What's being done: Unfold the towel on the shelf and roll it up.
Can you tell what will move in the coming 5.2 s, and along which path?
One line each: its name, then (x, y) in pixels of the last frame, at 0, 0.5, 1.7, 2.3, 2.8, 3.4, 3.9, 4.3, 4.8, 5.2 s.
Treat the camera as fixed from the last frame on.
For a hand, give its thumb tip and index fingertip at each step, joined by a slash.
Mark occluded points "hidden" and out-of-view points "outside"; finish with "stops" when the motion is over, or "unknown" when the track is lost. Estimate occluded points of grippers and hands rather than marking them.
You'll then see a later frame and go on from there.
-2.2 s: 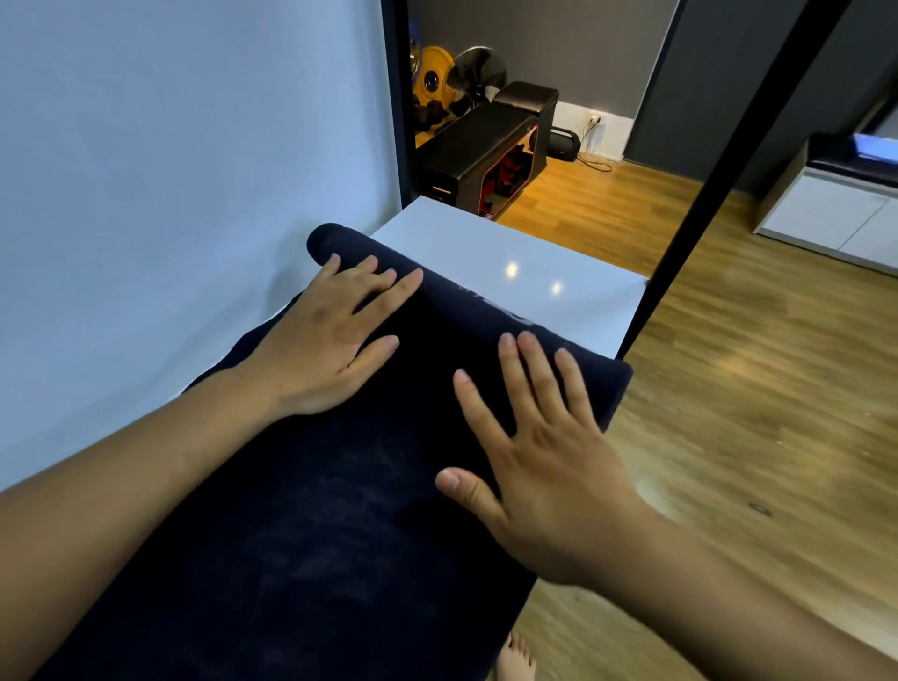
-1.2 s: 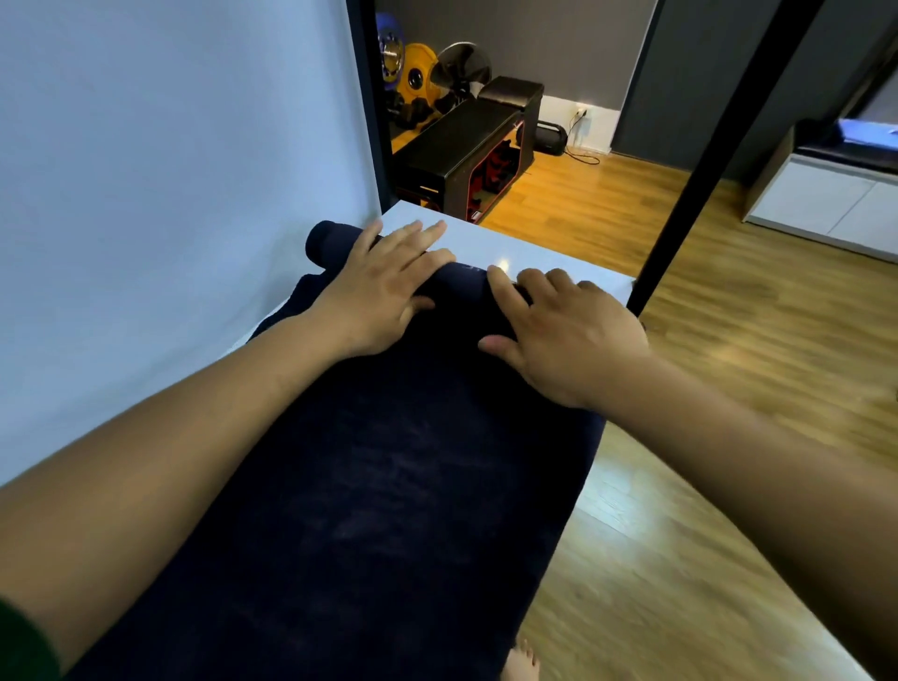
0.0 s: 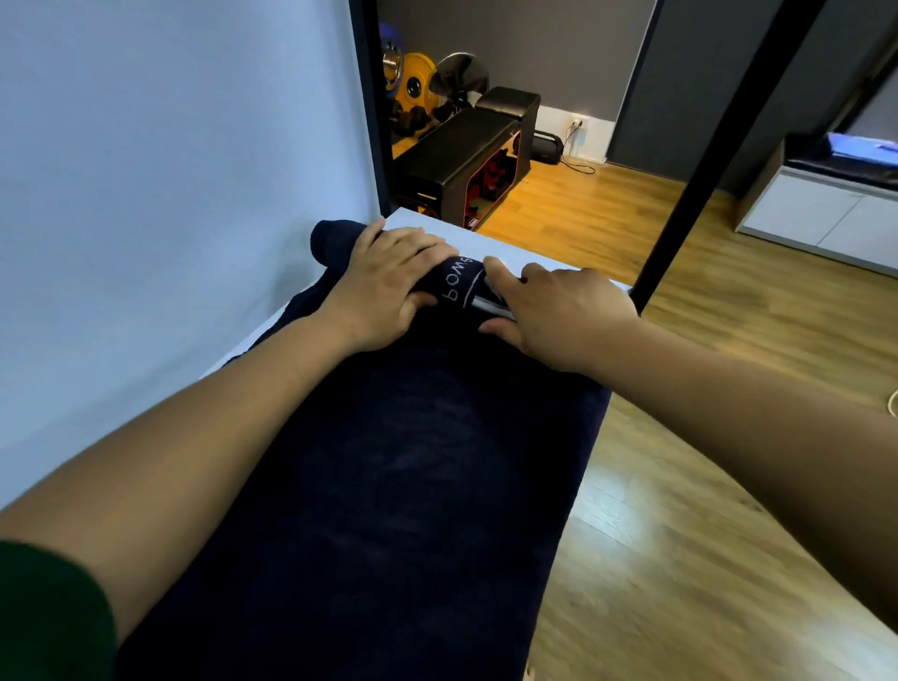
navy towel with white logo: (407, 428) (364, 466) (396, 442) (405, 439) (435, 407) (402, 456) (412, 438) (375, 462) (391, 466) (427, 377)
left hand: (428, 299)/(450, 255) (383, 350)/(386, 280) (390, 335)/(396, 272) (405, 327)/(409, 276) (426, 303)/(431, 256) (380, 410)/(367, 320) (375, 396)/(372, 299) (375, 406)/(371, 317) (381, 411)/(378, 321) (393, 338)/(393, 269)
right hand: (480, 320)/(490, 251) (373, 439)/(420, 326) (410, 395)/(448, 291) (442, 370)/(454, 271) (473, 333)/(468, 247) (425, 447)/(420, 348) (443, 383)/(440, 276) (357, 506)/(365, 394) (401, 452)/(412, 334) (441, 369)/(428, 272)

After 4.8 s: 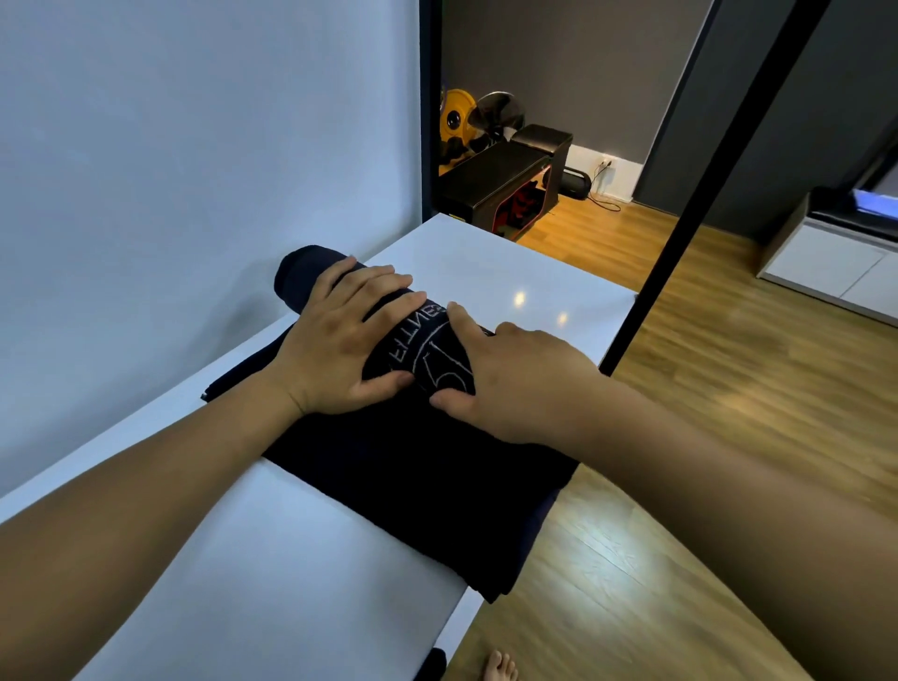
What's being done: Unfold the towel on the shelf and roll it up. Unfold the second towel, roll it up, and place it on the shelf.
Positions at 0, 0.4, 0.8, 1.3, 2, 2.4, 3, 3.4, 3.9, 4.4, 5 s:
navy towel with white logo: (421, 407) (456, 342) (427, 357) (445, 346) (445, 351) (441, 455) outside outside hidden hidden hidden
left hand: (416, 363)/(421, 290) (432, 305)/(436, 251) (412, 335)/(403, 284) (430, 316)/(420, 275) (454, 333)/(443, 287) (453, 476)/(418, 394) outside unknown
right hand: (432, 389)/(449, 301) (469, 334)/(466, 253) (442, 393)/(454, 300) (469, 357)/(494, 288) (491, 349)/(479, 271) (490, 394)/(454, 322) outside/(111, 579) unknown

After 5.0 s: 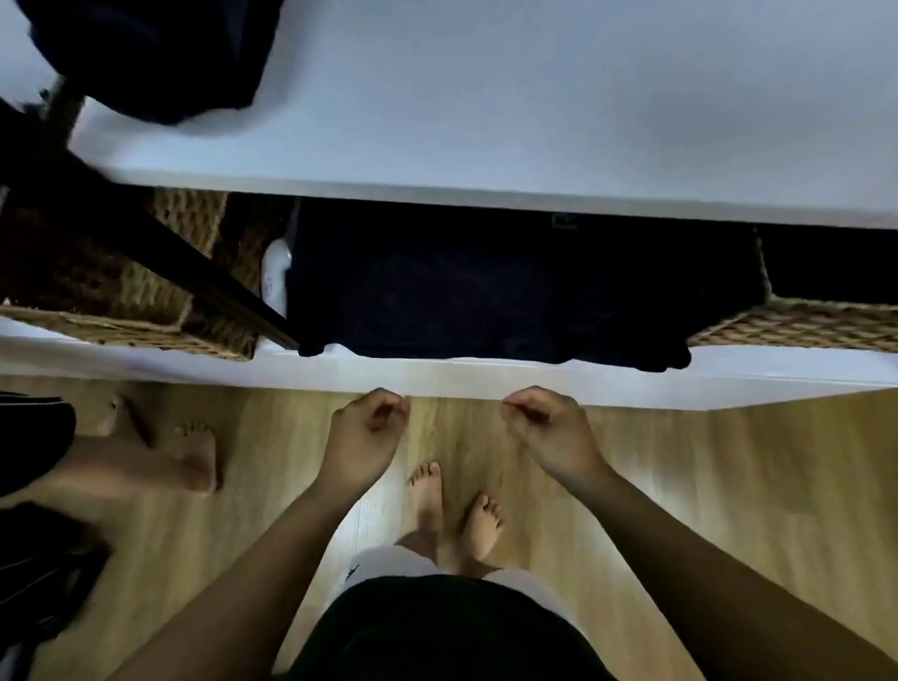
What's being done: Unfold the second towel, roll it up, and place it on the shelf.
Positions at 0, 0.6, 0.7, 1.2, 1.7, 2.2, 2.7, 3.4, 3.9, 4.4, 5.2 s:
navy towel with white logo: (498, 281) (498, 281) (498, 281) (476, 261) (478, 260) (476, 255) (475, 256) (461, 244) (507, 260) (574, 328) (766, 106)
left hand: (405, 407)/(410, 415) (403, 328)/(403, 336) (397, 315)/(396, 329) (383, 311)/(385, 314) (379, 341)/(373, 338) (348, 334)/(342, 337) (341, 301)/(339, 308) (342, 302)/(344, 307) (307, 301)/(267, 293) (88, 285)/(120, 264) outside
right hand: (507, 411)/(503, 407) (566, 322)/(559, 347) (574, 324)/(560, 345) (517, 305)/(490, 329) (581, 325)/(574, 345) (626, 339)/(612, 339) (482, 347)/(464, 372) (598, 285)/(579, 281) (720, 254)/(690, 247) outside outside

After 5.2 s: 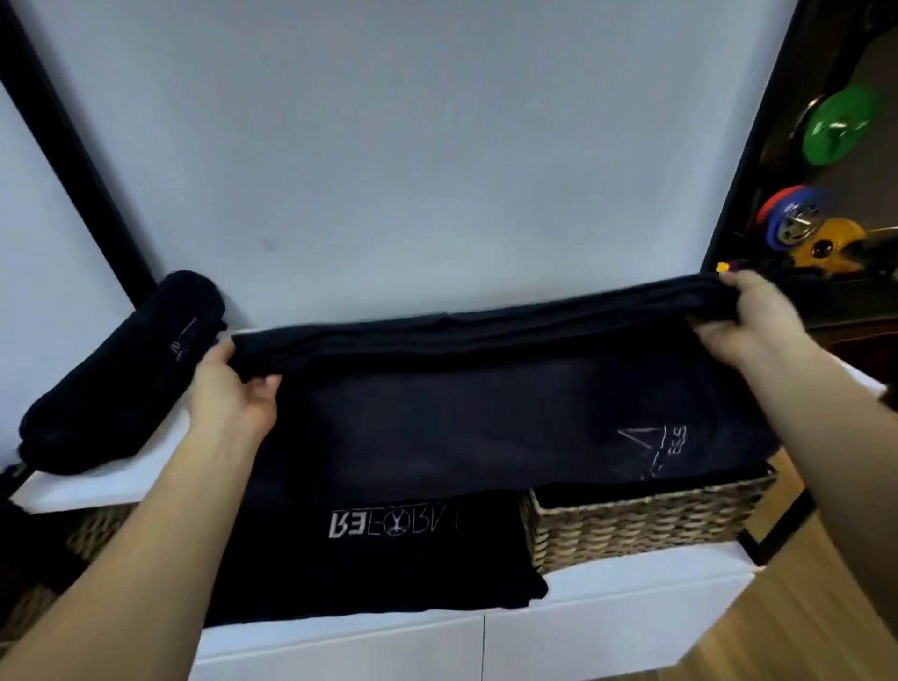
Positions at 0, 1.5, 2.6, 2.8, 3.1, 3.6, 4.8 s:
navy towel with white logo: (498, 393) (477, 396) (482, 404) (490, 391) (550, 377) (608, 364) (597, 376)
left hand: (243, 335)/(248, 331) (394, 358)/(372, 338) (522, 357)/(512, 348) (578, 348)/(578, 334) (636, 304)/(627, 314) (651, 297)/(694, 290) (664, 282)/(668, 286)
right hand: (704, 283)/(706, 276) (602, 349)/(601, 328) (647, 366)/(649, 346) (651, 367)/(653, 349) (654, 367)/(654, 346) (708, 347)/(704, 339) (837, 394)/(845, 394)

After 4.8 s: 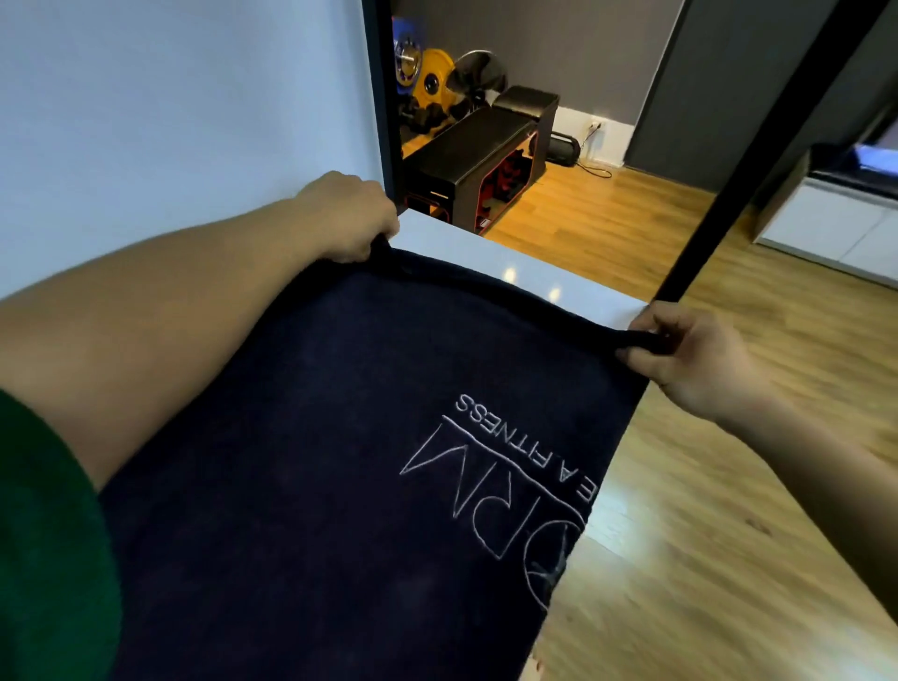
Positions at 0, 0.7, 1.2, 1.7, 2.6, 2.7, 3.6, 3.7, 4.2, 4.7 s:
navy towel with white logo: (351, 470) (328, 459) (334, 452) (320, 471) (372, 450) (361, 445) (352, 454) (346, 454) (345, 463) (395, 426)
left hand: (356, 244)/(364, 248) (359, 250)/(365, 248) (350, 249)/(357, 251) (369, 261)/(379, 248) (368, 249)/(381, 245) (354, 256)/(366, 256) (341, 260)/(358, 259) (338, 271)/(348, 268) (356, 276)/(387, 276) (397, 241)/(426, 230)
right hand: (625, 348)/(638, 352) (586, 353)/(609, 370) (575, 363)/(591, 348) (548, 389)/(577, 391) (613, 347)/(599, 334) (626, 355)/(599, 348) (553, 355)/(578, 339) (567, 367)/(576, 353) (530, 370)/(551, 348) (559, 315)/(577, 297)

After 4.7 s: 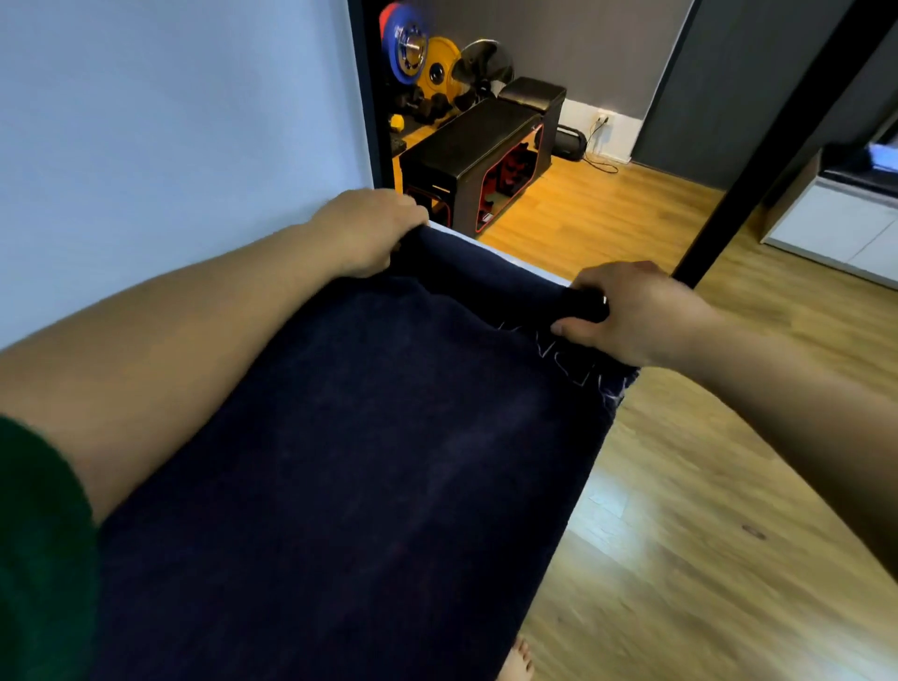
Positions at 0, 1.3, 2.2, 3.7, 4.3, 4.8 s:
navy towel with white logo: (379, 435) (366, 443) (332, 455) (395, 428) (417, 405) (387, 416)
left hand: (386, 243)/(416, 232) (375, 298)/(419, 276) (349, 296)/(383, 251) (439, 313)/(449, 241) (447, 271)/(445, 197) (430, 280)/(379, 226)
right hand: (549, 325)/(570, 305) (469, 353)/(492, 307) (397, 417)/(449, 324) (498, 334)/(516, 252) (506, 296)/(538, 261) (508, 303)/(538, 256)

